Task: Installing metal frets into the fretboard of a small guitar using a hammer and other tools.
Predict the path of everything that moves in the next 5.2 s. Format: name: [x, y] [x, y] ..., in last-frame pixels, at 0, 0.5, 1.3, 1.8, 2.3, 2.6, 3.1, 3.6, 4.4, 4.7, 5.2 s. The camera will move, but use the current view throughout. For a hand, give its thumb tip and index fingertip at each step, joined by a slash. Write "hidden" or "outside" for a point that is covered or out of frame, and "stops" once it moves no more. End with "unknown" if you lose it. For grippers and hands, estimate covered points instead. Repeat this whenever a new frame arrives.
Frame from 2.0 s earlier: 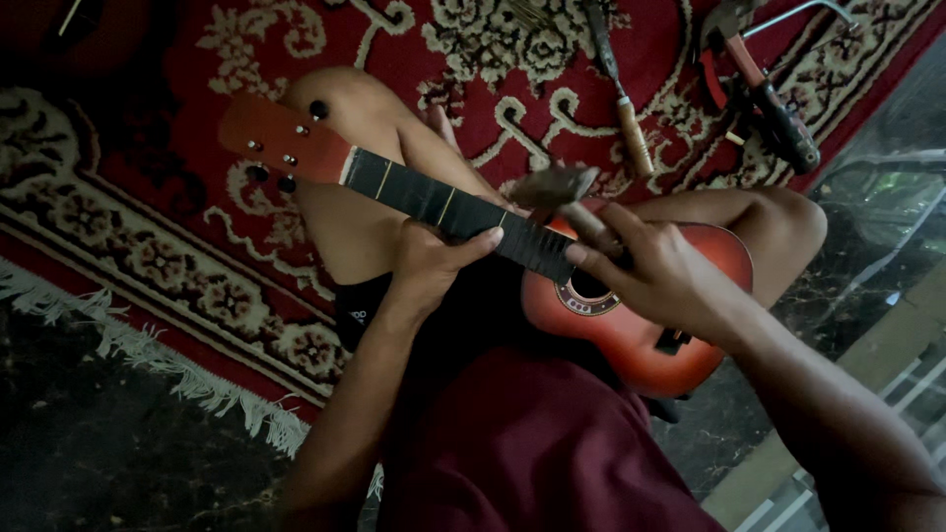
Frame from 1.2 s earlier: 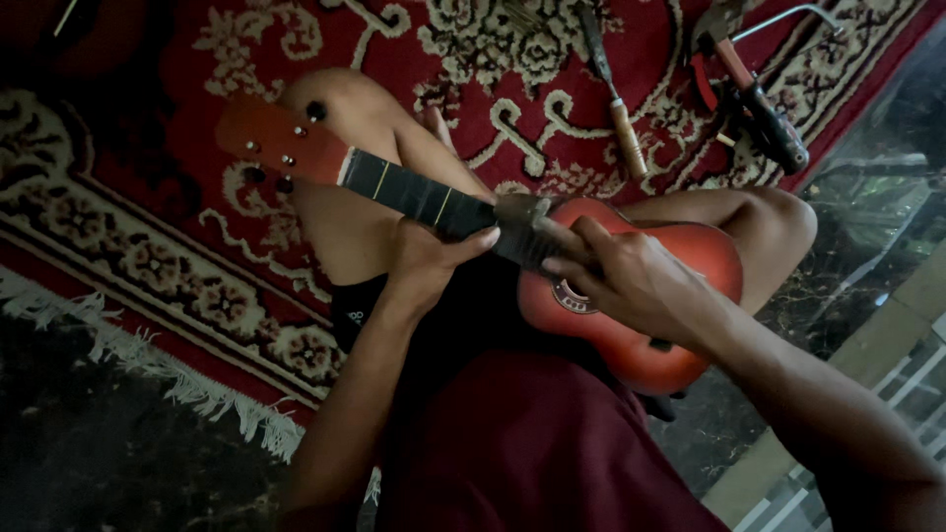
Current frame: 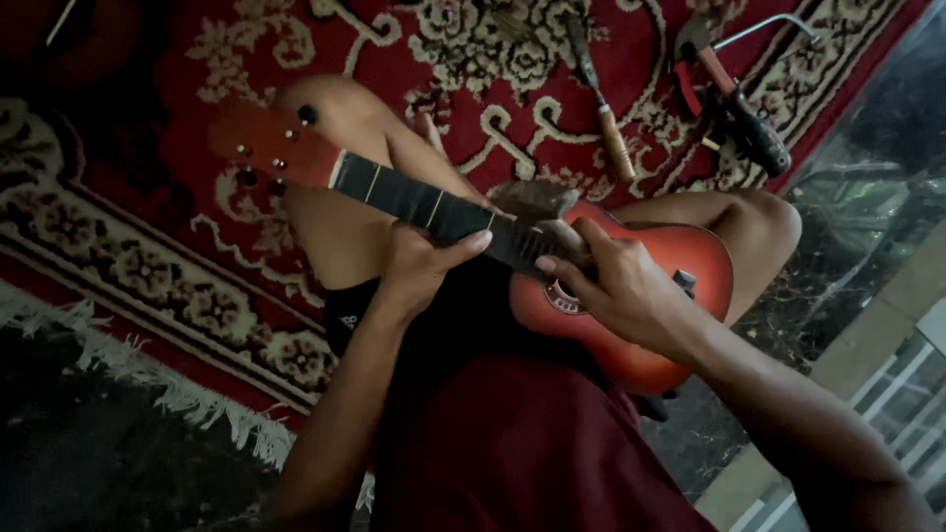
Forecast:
wooden-handled hammer: [573, 244] [568, 257] [596, 234] [608, 135] [613, 144] stops
thin metal fret wire: hidden hidden hidden hidden hidden hidden [525, 35] [499, 203] [479, 223] [480, 226] [487, 228]
left hand: [504, 240]/[481, 225] [497, 238]/[483, 219] [464, 205]/[461, 211] [507, 210]/[482, 223] [493, 235]/[484, 225] [480, 232]/[479, 211] [471, 231]/[479, 220] [451, 231]/[446, 247] [450, 237]/[454, 230] [467, 241]/[461, 236] [479, 261]/[470, 229]
right hand: [548, 269]/[574, 258] [540, 285]/[570, 269] [565, 271]/[574, 256] [599, 150]/[608, 130] [538, 78]/[549, 78] [528, 55]/[532, 55] [532, 59]/[533, 58] [502, 207]/[499, 201] [487, 212]/[475, 195] [488, 213]/[471, 200] [509, 220]/[487, 209]

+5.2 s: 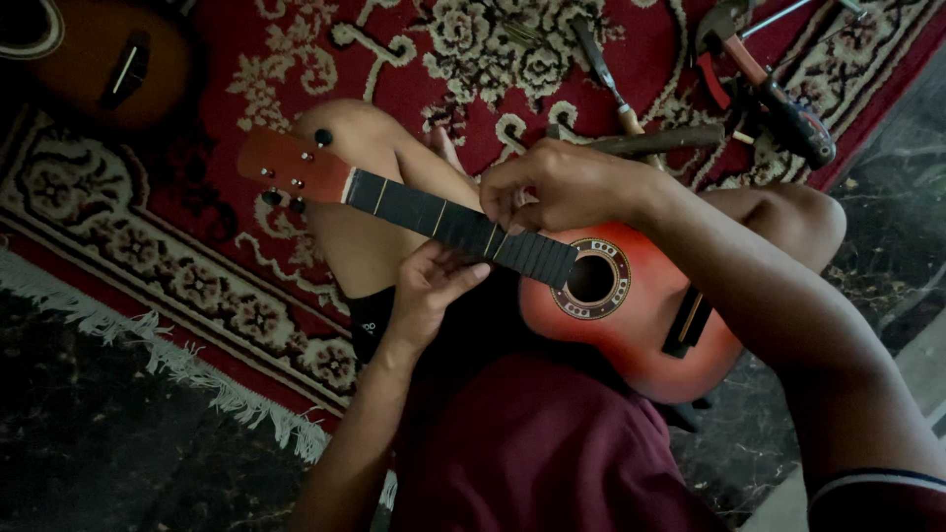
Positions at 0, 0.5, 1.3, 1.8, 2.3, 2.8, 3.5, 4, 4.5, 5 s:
wooden-handled hammer: [637, 145] [637, 145] [637, 145] [637, 145] [637, 145] [637, 145] [637, 145] [637, 145] [627, 147] [564, 144]
thin metal fret wire: [489, 239] [471, 231] [422, 215] [427, 209] [429, 209] [427, 212] [425, 212] [428, 210] [430, 204] [434, 203]
left hand: [489, 271]/[479, 239] [464, 258]/[468, 240] [413, 243]/[429, 227] [420, 228]/[430, 220] [425, 218]/[425, 220] [416, 216]/[420, 227] [434, 199]/[413, 218] [439, 210]/[417, 226] [431, 208]/[422, 216] [436, 208]/[426, 222]
right hand: [512, 230]/[488, 220] [481, 220]/[464, 207] [429, 193]/[409, 189] [447, 158]/[408, 173] [435, 238]/[433, 195] [426, 234]/[433, 197] [430, 241]/[435, 194] [441, 229]/[444, 189] [565, 165]/[613, 167] [506, 151]/[540, 146]

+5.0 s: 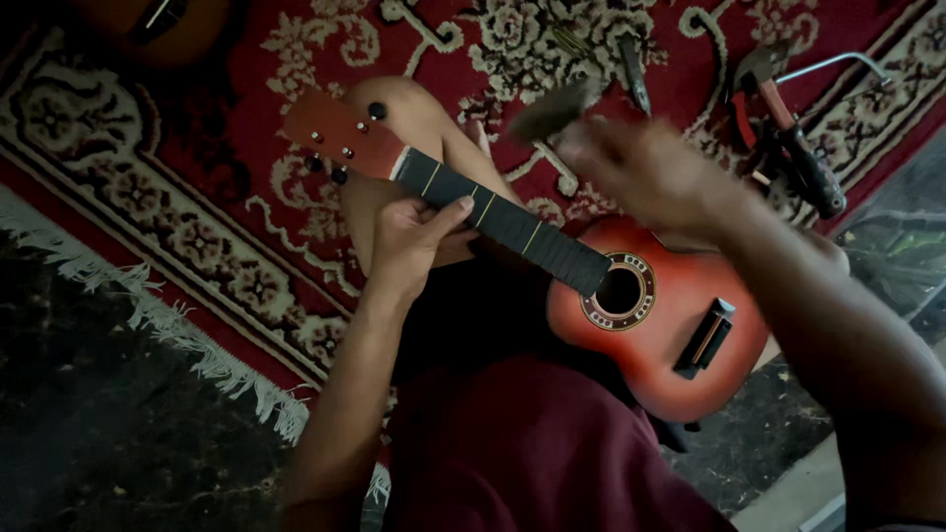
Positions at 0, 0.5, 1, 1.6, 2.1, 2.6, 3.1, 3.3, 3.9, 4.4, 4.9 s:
small red-orange guitar: [576, 265] [570, 271] [570, 279] [568, 281] [571, 271] [574, 264] [575, 262] [573, 265] [578, 255] [575, 269] [579, 269]
wooden-handled hammer: [621, 155] [544, 205] [534, 221] [517, 238] [571, 214] [682, 163] [660, 171] [651, 171] stops
thin metal fret wire: hidden hidden hidden hidden hidden hidden hidden hidden hidden [567, 42] [582, 85]
left hand: [475, 198]/[459, 212] [474, 202]/[465, 208] [470, 207]/[462, 214] [451, 221]/[455, 210] [448, 222]/[455, 209] [477, 192]/[464, 195] [472, 189]/[461, 193] [473, 189]/[459, 190] [493, 195]/[484, 180] [477, 204]/[465, 197] [479, 199]/[468, 202]
right hand: [555, 153]/[583, 153] [504, 210]/[533, 205] [503, 221]/[541, 217] [499, 239]/[537, 229] [531, 215]/[561, 216] [640, 182]/[648, 154] [624, 179]/[630, 160] [603, 118]/[618, 119] [569, 77]/[574, 61] [575, 67]/[573, 48] [592, 129]/[586, 79]

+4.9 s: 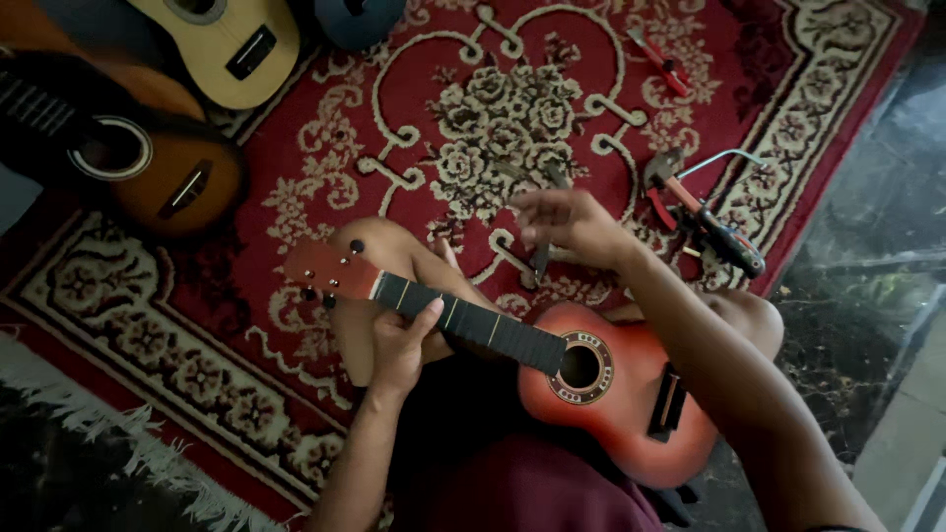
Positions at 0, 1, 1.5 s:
thin metal fret wire: [511, 205] [401, 296] [406, 295]
left hand: [445, 302]/[436, 306] [372, 303]/[409, 316] [422, 307]/[432, 329]
right hand: [526, 236]/[515, 201] [419, 326]/[423, 290] [420, 327]/[424, 290]

